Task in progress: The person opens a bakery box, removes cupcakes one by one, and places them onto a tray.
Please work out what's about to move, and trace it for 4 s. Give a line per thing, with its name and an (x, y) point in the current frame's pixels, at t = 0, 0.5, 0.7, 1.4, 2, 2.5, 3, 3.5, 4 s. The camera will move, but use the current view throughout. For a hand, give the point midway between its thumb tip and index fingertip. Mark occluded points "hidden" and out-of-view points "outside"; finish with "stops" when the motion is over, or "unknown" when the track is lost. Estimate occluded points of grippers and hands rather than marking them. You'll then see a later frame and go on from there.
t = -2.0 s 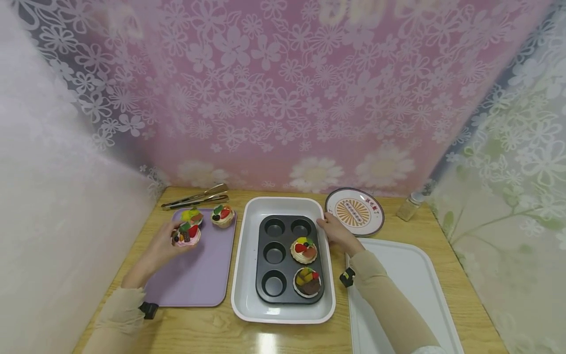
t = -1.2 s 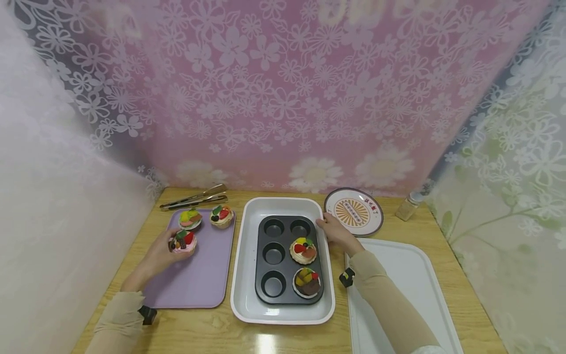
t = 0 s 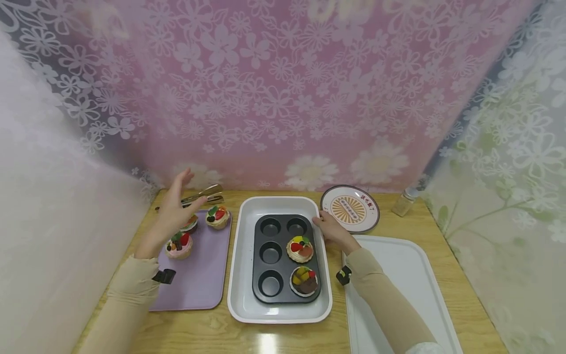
left hand: (207, 183) (262, 179) (278, 187) (311, 212) (315, 237) (314, 248) stops

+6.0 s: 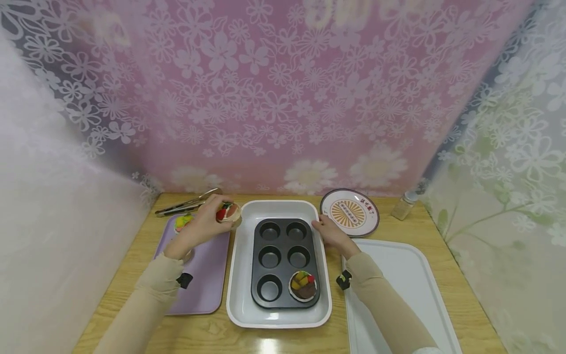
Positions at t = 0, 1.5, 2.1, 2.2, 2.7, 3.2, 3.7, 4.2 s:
cream cupcake with red and yellow fruit: (228, 214) (211, 240) stops
left hand: (241, 212) (224, 240) (224, 239) (224, 235) (252, 197) (301, 217) (317, 246) (319, 262)

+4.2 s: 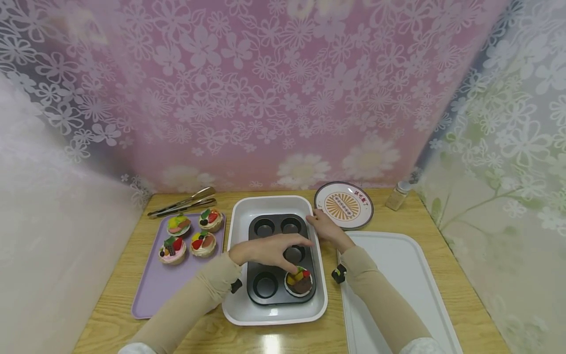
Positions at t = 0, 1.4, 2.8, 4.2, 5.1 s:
chocolate cupcake with fruit: (298, 281) (301, 282) (300, 272) (260, 244) (214, 248)
left hand: (312, 258) (314, 285) (312, 274) (273, 244) (226, 248)

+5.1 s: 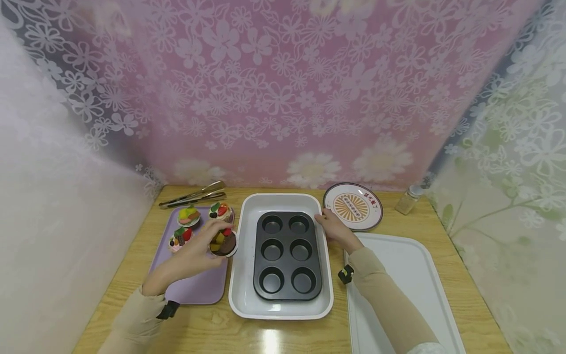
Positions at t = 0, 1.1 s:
chocolate cupcake with fruit: (223, 242) (203, 264)
left hand: (236, 242) (215, 263)

